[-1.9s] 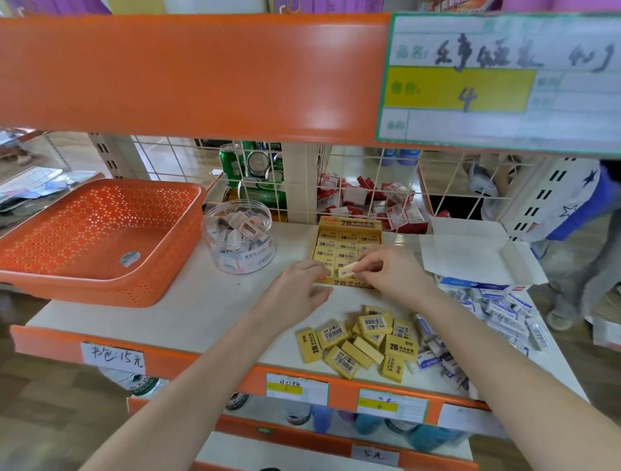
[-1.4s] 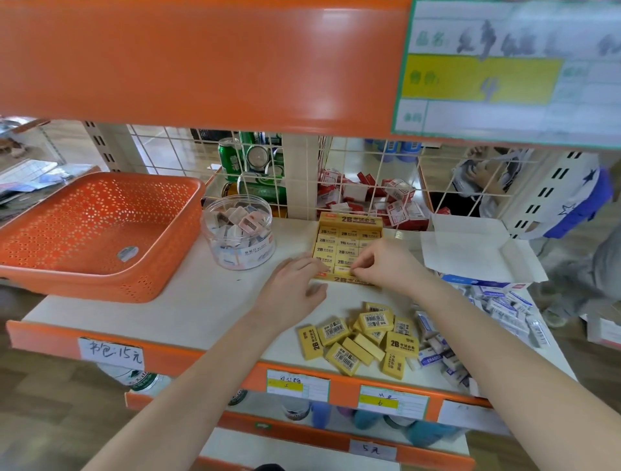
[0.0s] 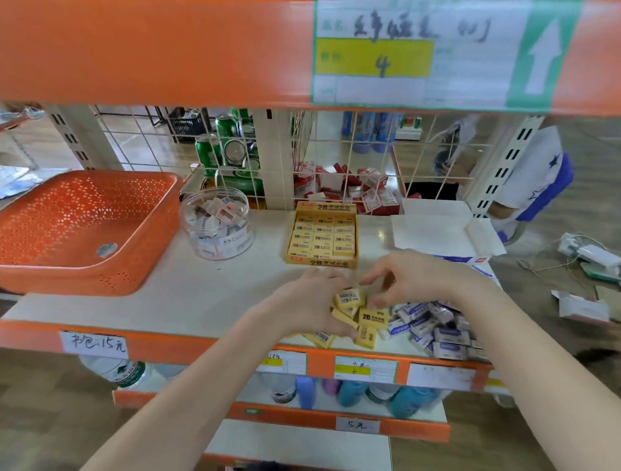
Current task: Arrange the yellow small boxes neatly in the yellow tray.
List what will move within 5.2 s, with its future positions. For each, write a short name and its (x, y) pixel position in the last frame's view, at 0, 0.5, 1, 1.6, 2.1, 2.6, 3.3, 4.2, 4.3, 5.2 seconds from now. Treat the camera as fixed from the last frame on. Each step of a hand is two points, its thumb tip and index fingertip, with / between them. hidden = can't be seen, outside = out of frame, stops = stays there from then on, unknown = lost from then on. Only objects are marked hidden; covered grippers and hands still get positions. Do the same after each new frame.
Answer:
small yellow eraser box: (348, 298) (331, 273) (317, 268) (325, 274) (325, 280) (285, 262) (281, 268) (293, 260) stops
small yellow eraser box: (315, 309) (315, 309) (315, 309) (315, 309) (315, 309) (305, 308) (299, 299) (334, 247) (330, 247) (298, 242)
left hand: (358, 332)/(356, 275) (332, 283)/(327, 266) (317, 258)/(315, 274) (310, 275)/(317, 260) (324, 291)/(324, 265) (285, 272)/(280, 257) (281, 277)/(275, 263) (291, 267)/(291, 249) stops
right hand: (363, 307)/(352, 282) (344, 297)/(337, 267) (324, 261)/(311, 257) (328, 263)/(312, 232) (318, 260)/(319, 233) (307, 314)/(296, 283) (304, 302)/(300, 294) (345, 252)/(338, 242) (343, 253)/(338, 242) (318, 250)/(307, 234)

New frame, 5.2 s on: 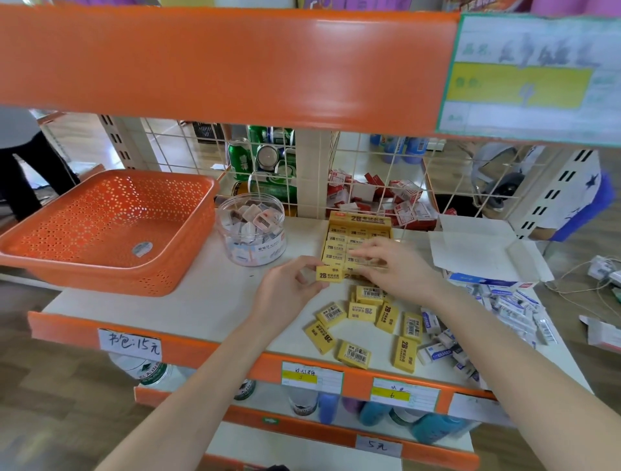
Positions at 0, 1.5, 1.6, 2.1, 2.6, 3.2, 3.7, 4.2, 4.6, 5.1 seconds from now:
small yellow eraser box: (329, 274) (353, 239) (350, 246) (339, 226) stops
small yellow eraser box: (331, 315) (331, 315) (333, 310) (334, 291) (337, 298) (321, 292) (290, 290) (306, 274) (354, 242) (363, 230)
small yellow eraser box: (320, 336) (320, 336) (320, 336) (320, 336) (320, 336) (320, 336) (316, 335) (335, 297) (383, 263) (401, 252)
left hand: (328, 282)/(324, 263) (344, 296)/(339, 283) (348, 315)/(341, 291) (328, 293)/(327, 278) (326, 289)/(333, 292) (317, 304)/(318, 282) (287, 300)/(283, 281) (302, 285)/(302, 266) (349, 246)/(351, 227) (361, 230)/(361, 222)
right hand: (356, 265)/(344, 247) (344, 243)/(338, 231) (343, 248)/(336, 240) (348, 297)/(331, 283) (351, 292)/(336, 286) (341, 295)/(339, 279) (329, 329)/(301, 321) (341, 299)/(324, 283) (385, 269)/(372, 247) (406, 257)/(394, 255)

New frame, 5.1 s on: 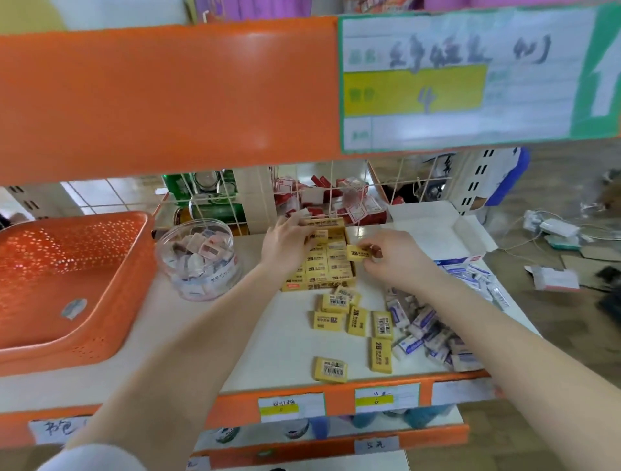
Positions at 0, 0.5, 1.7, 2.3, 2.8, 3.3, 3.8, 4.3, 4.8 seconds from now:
small yellow eraser box: (358, 253) (333, 233) (334, 234) (334, 234) (334, 234) (334, 234) (334, 234) (334, 234) hidden
small yellow eraser box: (329, 321) (329, 321) (330, 321) (317, 327) (299, 330) (307, 318) (296, 300) (299, 291) (264, 305)
small yellow eraser box: (336, 303) (336, 303) (336, 303) (341, 305) (326, 316) (334, 304) (330, 293) (335, 290) (311, 255)
left hand: (315, 236)/(315, 228) (307, 237)/(307, 225) (332, 322)/(324, 292) (316, 336)/(313, 317) (299, 339)/(293, 323) (306, 328)/(303, 309) (295, 308)/(292, 292) (297, 300)/(292, 282) (265, 313)/(257, 302)
right hand: (363, 256)/(352, 256) (343, 233)/(340, 236) (328, 294)/(319, 274) (338, 316)/(314, 289) (331, 322)/(325, 312) (335, 307)/(320, 286) (323, 293)/(314, 280) (327, 300)/(316, 274) (310, 260)/(306, 242)

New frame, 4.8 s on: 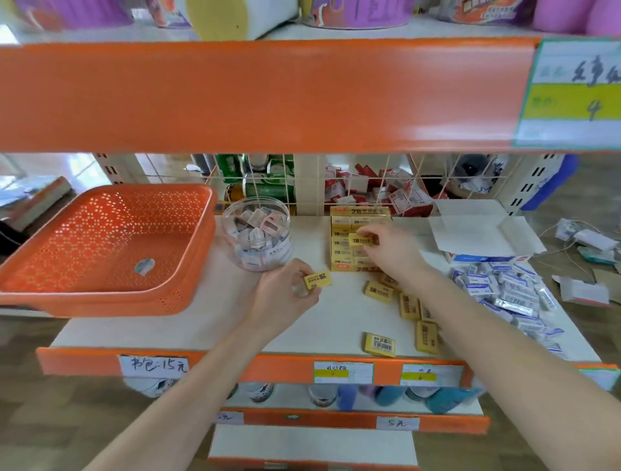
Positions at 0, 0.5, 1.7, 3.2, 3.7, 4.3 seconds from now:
small yellow eraser box: (317, 281) (312, 280) (355, 266) (366, 233) hidden hidden
small yellow eraser box: (361, 240) (350, 231) hidden hidden hidden hidden
left hand: (318, 288)/(312, 277) (311, 287)/(307, 275) (348, 266)/(341, 252) (361, 248)/(367, 232) (388, 298)/(395, 281) (381, 299)/(385, 278)
right hand: (360, 244)/(357, 227) (348, 231)/(346, 231) (352, 273)/(350, 256) (385, 242)/(372, 230) (407, 274)/(398, 264) (391, 291)/(393, 279)

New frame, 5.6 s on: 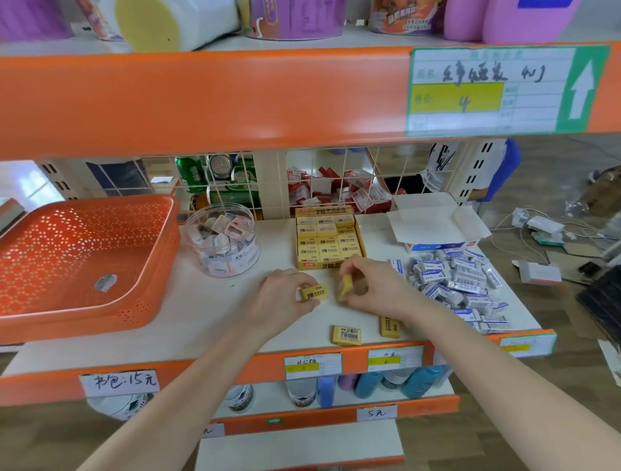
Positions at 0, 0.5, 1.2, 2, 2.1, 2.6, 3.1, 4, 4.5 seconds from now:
small yellow eraser box: (312, 293) (314, 291) (306, 239) (308, 239) (309, 238) hidden hidden hidden hidden
small yellow eraser box: (345, 286) (347, 291) (346, 229) (344, 229) (345, 228) hidden hidden hidden hidden
small yellow eraser box: (374, 297) (374, 297) (374, 297) (374, 297) (374, 297) (374, 297) (352, 295) (301, 298) (302, 299)
small yellow eraser box: (391, 298) (391, 298) (391, 298) (391, 298) (391, 298) (391, 298) (386, 297) (325, 294) (337, 308)
left hand: (317, 296)/(317, 280) (317, 292)/(317, 278) (308, 240)/(308, 228) (303, 237)/(306, 234) (304, 236)/(305, 235) (380, 305)/(376, 272) (361, 303)/(361, 276) (305, 301)/(302, 284) (304, 302)/(304, 285)
right hand: (343, 297)/(336, 277) (346, 296)/(334, 277) (344, 232)/(344, 226) (350, 227)/(341, 222) (352, 229)/(340, 223) (396, 257)/(379, 249) (388, 298)/(368, 277) (329, 298)/(321, 276) (348, 303)/(336, 299)

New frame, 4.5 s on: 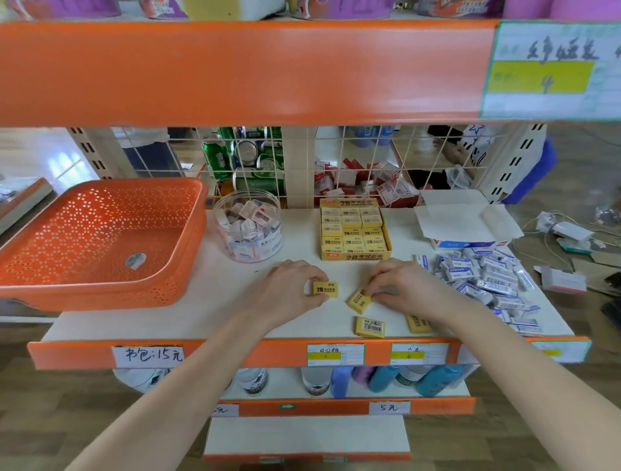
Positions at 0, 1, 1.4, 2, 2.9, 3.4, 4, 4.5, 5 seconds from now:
small yellow eraser box: (325, 288) (324, 286) (336, 247) (350, 235) (352, 230) hidden hidden hidden hidden
small yellow eraser box: (360, 300) (362, 284) (377, 274) (378, 232) (373, 232) hidden hidden hidden hidden
small yellow eraser box: (370, 327) (370, 327) (370, 327) (370, 327) (370, 327) (370, 327) (377, 292) (362, 290) (355, 287)
small yellow eraser box: (419, 323) (419, 323) (419, 323) (419, 323) (419, 323) (419, 323) (402, 317) (391, 297) (391, 291)
left hand: (328, 292)/(328, 275) (323, 290)/(328, 275) (339, 253)/(340, 235) (351, 230)/(351, 222) (345, 229)/(345, 225) (388, 312)/(395, 294) (388, 294)/(393, 280) (369, 298)/(374, 278) (355, 278)/(359, 274)
right hand: (372, 296)/(360, 291) (357, 293)/(346, 259) (375, 281)/(364, 261) (382, 235)/(374, 219) (384, 237)/(372, 225) (428, 287)/(403, 282) (413, 318)/(401, 299) (392, 298)/(389, 288) (399, 284)/(388, 275)

